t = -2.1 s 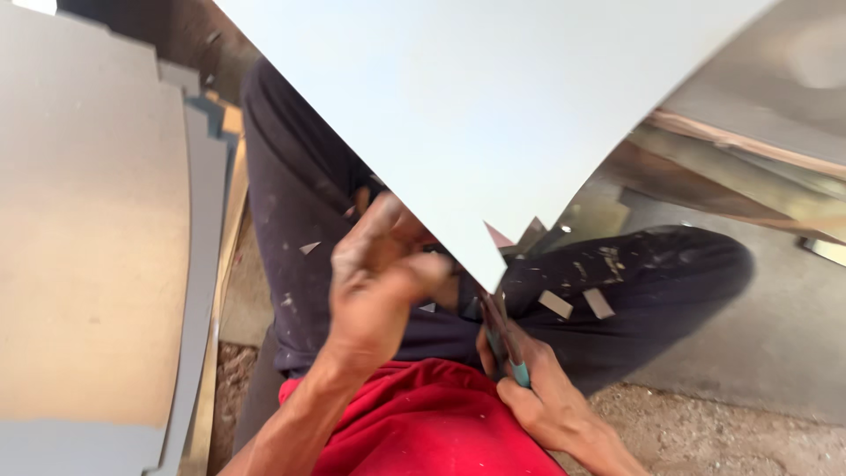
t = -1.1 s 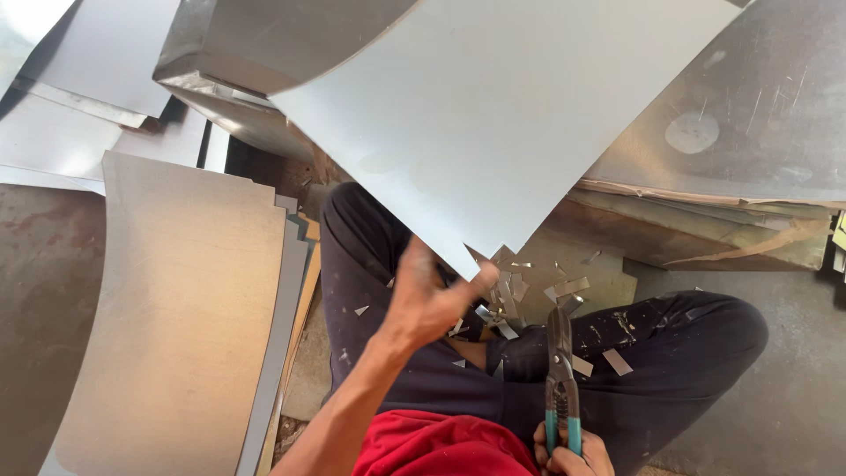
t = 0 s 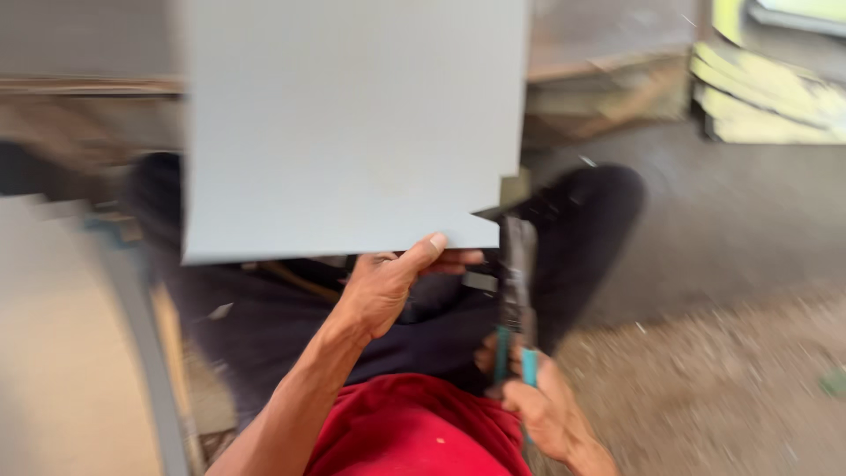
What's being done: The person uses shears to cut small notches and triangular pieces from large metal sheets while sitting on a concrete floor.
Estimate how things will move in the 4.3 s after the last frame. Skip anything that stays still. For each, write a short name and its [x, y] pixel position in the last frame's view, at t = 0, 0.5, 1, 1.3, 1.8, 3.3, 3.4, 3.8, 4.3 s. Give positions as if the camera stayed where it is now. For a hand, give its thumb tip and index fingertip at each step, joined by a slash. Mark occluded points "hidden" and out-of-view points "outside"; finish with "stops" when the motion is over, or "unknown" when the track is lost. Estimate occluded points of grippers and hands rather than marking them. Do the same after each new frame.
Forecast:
metal shears with teal handles: [516, 311] [534, 318] [521, 326] [530, 332] [470, 354] [506, 289] [498, 283] [372, 289] [307, 335]
pale grey curved metal sheet: [354, 112] [368, 142] [371, 151] [388, 147] [376, 149] hidden outside [85, 394] outside
left hand: [440, 235]/[459, 227] [480, 250]/[496, 245] [491, 247]/[496, 239] [408, 262]/[397, 251] [311, 311]/[311, 286] unknown
right hand: [513, 382]/[492, 347] [526, 393]/[515, 377] [516, 404]/[501, 377] [519, 401]/[511, 392] [508, 432]/[474, 391] [529, 367]/[503, 352] [520, 358]/[496, 345] [418, 338]/[396, 335] [359, 365]/[354, 369]

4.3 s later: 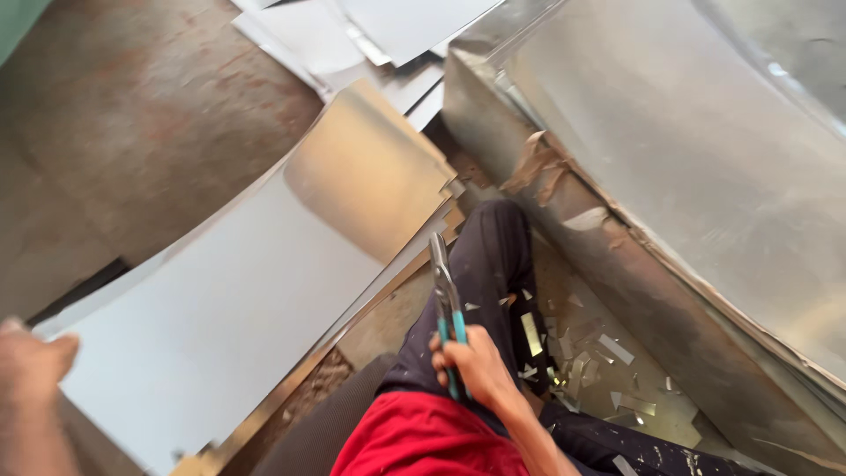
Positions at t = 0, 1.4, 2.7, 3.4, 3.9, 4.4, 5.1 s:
metal shears with teal handles: [447, 304] [525, 309] [533, 307] [577, 426] outside outside outside
pale grey curved metal sheet: [251, 278] [416, 185] stops
shiny metal sheet with a round white spot: [681, 172] [659, 137] [642, 186] [613, 178] [697, 265] stops
left hand: [99, 360]/[102, 340] [471, 93]/[461, 87] [461, 236]/[429, 225] [528, 162]/[511, 205] [606, 426]/[589, 463] [621, 450]/outside [617, 451]/outside
right hand: [450, 353]/[438, 352] [539, 366]/[526, 354] [558, 360]/[536, 333] outside/[538, 462] outside outside outside/[641, 466]

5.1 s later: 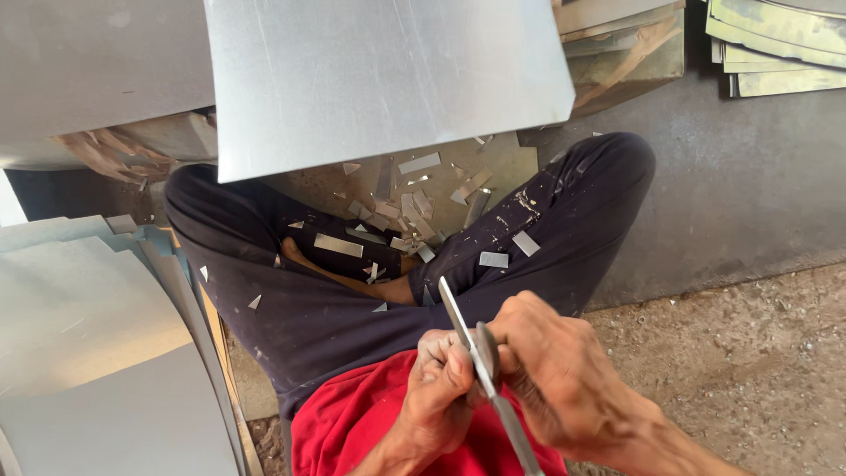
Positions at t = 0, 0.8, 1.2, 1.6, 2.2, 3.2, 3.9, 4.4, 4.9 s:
metal shears with teal handles: [486, 377] [524, 288] [483, 284] [480, 279] [560, 328] [528, 310] [440, 298] [457, 288] [447, 284]
shiny metal sheet with a round white spot: [390, 73] [432, 59] [477, 77] [494, 96] [423, 126] [405, 132] [364, 113] stops
left hand: [460, 352]/[484, 385] [326, 200]/[341, 216] [378, 220]/[389, 203] [382, 215]/[387, 206] [443, 180]/[454, 198] [472, 175]/[478, 171] [317, 276]/[324, 269] [313, 276]/[320, 273] [316, 280]/[321, 279]
right hand: [494, 360]/[485, 339] [525, 359]/[507, 343] [484, 367]/[470, 325] [483, 352]/[475, 331] [523, 392]/[516, 340] [511, 376]/[502, 361] [471, 374]/[439, 316] [480, 354]/[475, 332] [474, 352]/[466, 326]

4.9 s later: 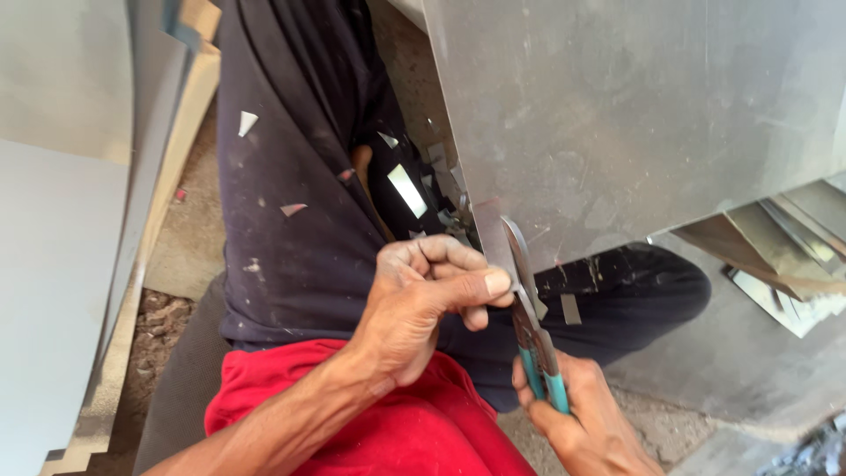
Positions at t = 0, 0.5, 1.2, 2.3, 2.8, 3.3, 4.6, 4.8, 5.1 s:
metal shears with teal handles: [529, 317] [544, 321] [583, 360] [618, 345] [570, 382] [605, 335] [566, 367] [608, 383] [620, 360]
shiny metal sheet with a round white spot: [628, 112] [636, 120] [649, 109] [606, 131] [612, 77] [601, 105] [613, 90] [590, 93] [606, 129]
left hand: [496, 279]/[490, 274] [515, 290]/[507, 289] [522, 183]/[499, 161] [650, 307]/[645, 287] [654, 295]/[636, 260] [681, 286]/[676, 268] [588, 282]/[593, 278] [557, 299]/[539, 264] [584, 310]/[565, 273]
right hand: [535, 406]/[523, 366] [570, 425]/[550, 372] [540, 414]/[535, 394] [562, 385]/[550, 371] [535, 445]/[537, 372] [566, 406]/[559, 356] [560, 428]/[547, 408] [605, 450]/[595, 423] [645, 445]/[619, 399]

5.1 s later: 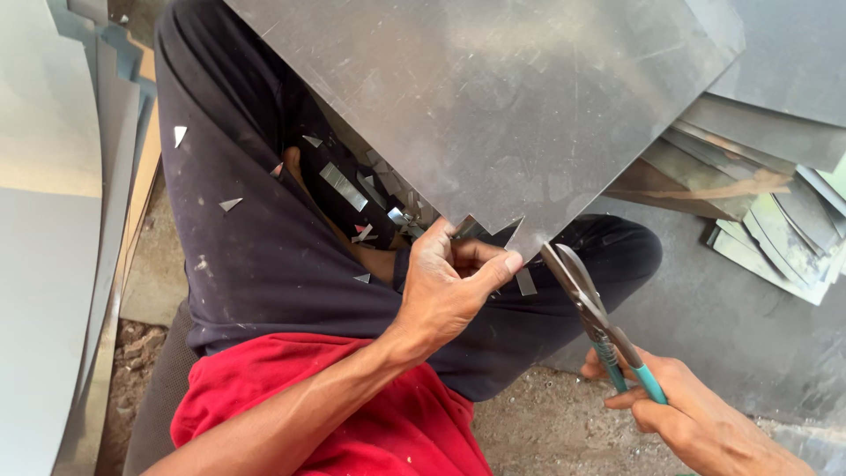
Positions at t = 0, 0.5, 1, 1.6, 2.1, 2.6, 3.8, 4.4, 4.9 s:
metal shears with teal handles: [599, 324] [595, 318] [593, 329] [535, 300] [382, 259] [389, 241] [501, 319] [495, 363] [557, 325]
shiny metal sheet with a round white spot: [496, 93] [513, 98] [529, 51] outside [446, 17] [440, 22] [421, 128] [396, 59] [453, 47]
left hand: [518, 260]/[500, 232] [521, 261]/[478, 205] [421, 134]/[437, 175] [201, 93]/[204, 72] [281, 198]/[287, 171] [283, 147]/[290, 140] [519, 251]/[518, 243] [514, 244]/[508, 232] [504, 204]/[501, 198]
right hand: [637, 404]/[607, 365] [646, 387]/[624, 349] [622, 374]/[620, 361] [525, 360]/[510, 343] [412, 347]/[376, 313] [417, 311]/[406, 310] [473, 392]/[459, 346] [486, 392]/[485, 365] [513, 385]/[500, 349]

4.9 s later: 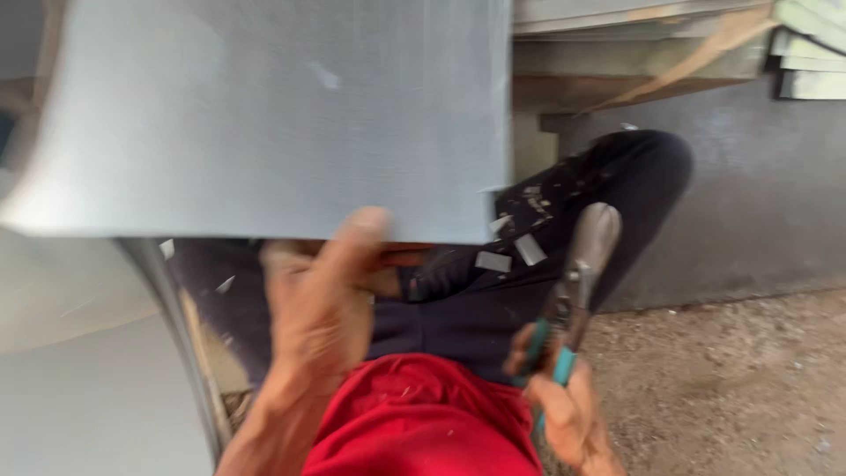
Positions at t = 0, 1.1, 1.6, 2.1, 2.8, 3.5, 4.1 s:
metal shears with teal handles: [571, 304] [524, 336] [410, 321] [394, 315] [534, 359] [489, 346] [479, 336]
shiny metal sheet with a round white spot: [278, 112] [371, 160] [213, 156] [219, 165] [260, 173] [399, 123] [391, 116]
left hand: [399, 235]/[407, 224] [486, 240]/[493, 232] [240, 343]/[195, 283] [249, 345]/[221, 282] [386, 330]/[381, 299] [313, 314]/[318, 278] [332, 318]/[302, 314]
right hand: [538, 386]/[518, 348] [502, 434]/[483, 406] [479, 391]/[422, 344] [458, 366]/[446, 354] [558, 428]/[549, 420] [533, 435]/[494, 382] [535, 418]/[515, 381]

